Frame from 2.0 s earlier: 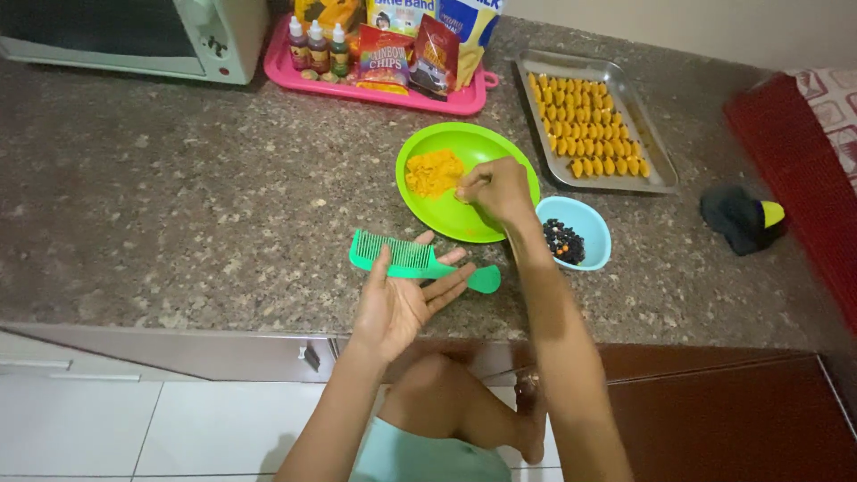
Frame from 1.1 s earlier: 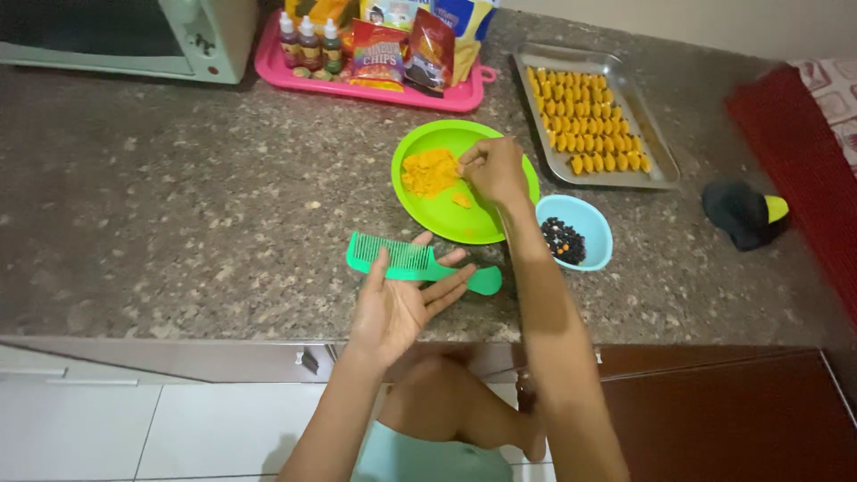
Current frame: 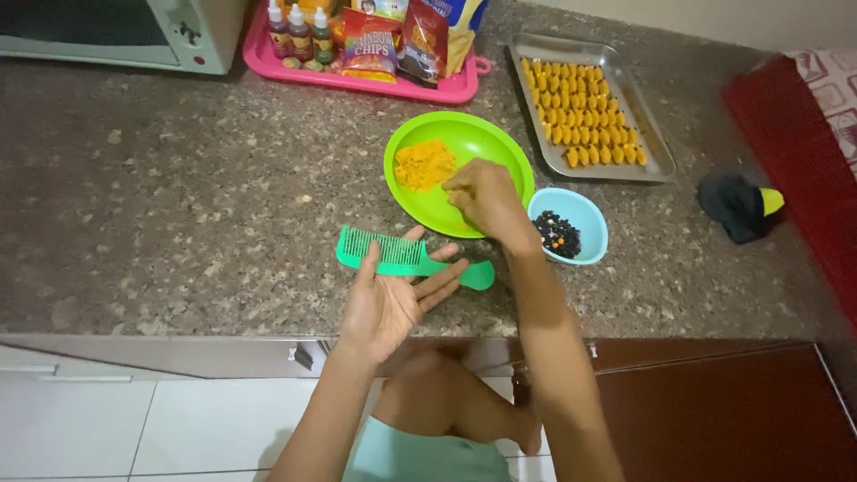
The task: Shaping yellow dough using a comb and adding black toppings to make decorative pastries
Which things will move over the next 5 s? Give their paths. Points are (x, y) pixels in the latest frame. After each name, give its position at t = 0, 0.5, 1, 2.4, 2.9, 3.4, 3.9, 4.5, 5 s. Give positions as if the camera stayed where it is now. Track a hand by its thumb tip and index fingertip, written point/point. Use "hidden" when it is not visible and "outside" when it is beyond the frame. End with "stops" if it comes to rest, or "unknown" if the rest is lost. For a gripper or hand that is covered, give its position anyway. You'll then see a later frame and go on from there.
right hand: (459, 190)/(449, 184) (460, 187)/(456, 179) (462, 184)/(456, 179) (445, 164)/(439, 146) (464, 152)/(452, 146) (473, 177)/(458, 173) (469, 192)/(460, 190) (480, 184)/(465, 192) (445, 177)/(450, 160)

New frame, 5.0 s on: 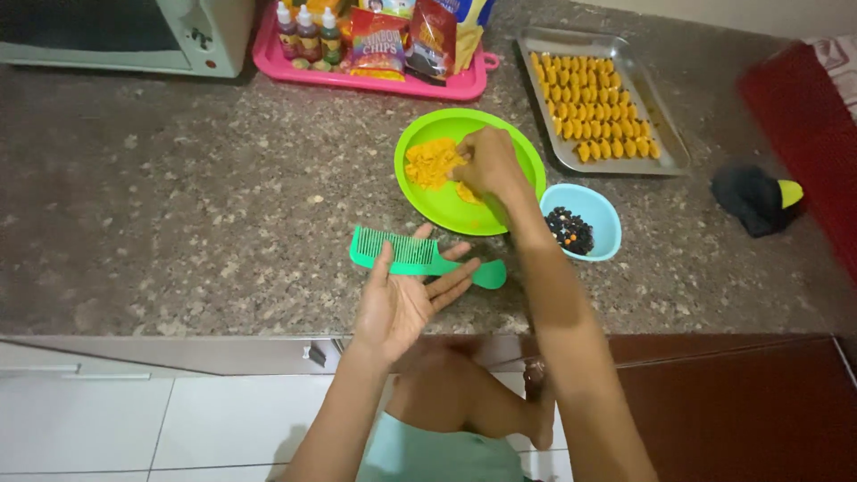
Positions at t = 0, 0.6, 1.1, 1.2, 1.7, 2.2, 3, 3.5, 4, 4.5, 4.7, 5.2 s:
small lump of yellow dough: hidden (478, 153) hidden hidden hidden hidden (472, 172) (473, 173) stops
right hand: (456, 176)/(460, 159) (483, 160)/(474, 154) (479, 193)/(467, 190) (478, 196)/(468, 197) (477, 187)/(473, 179) (466, 187)/(463, 186) (480, 171)/(473, 165) (482, 166)/(469, 158) (472, 179)/(469, 172) (484, 173)/(476, 176) (487, 178)/(476, 173) (490, 172)/(481, 171)

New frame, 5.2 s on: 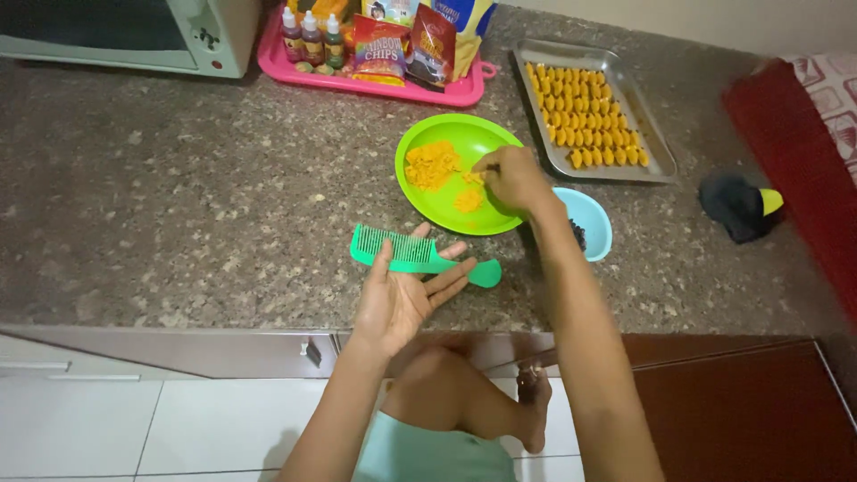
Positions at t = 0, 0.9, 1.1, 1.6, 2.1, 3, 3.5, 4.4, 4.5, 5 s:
right hand: (487, 175)/(478, 174) (498, 166)/(487, 162) (497, 173)/(489, 171) (487, 180)/(479, 176) (502, 172)/(490, 170) (485, 159)/(473, 156) (474, 185)/(467, 173) (486, 166)/(475, 166) (483, 169)/(470, 167) (463, 177)/(469, 166)

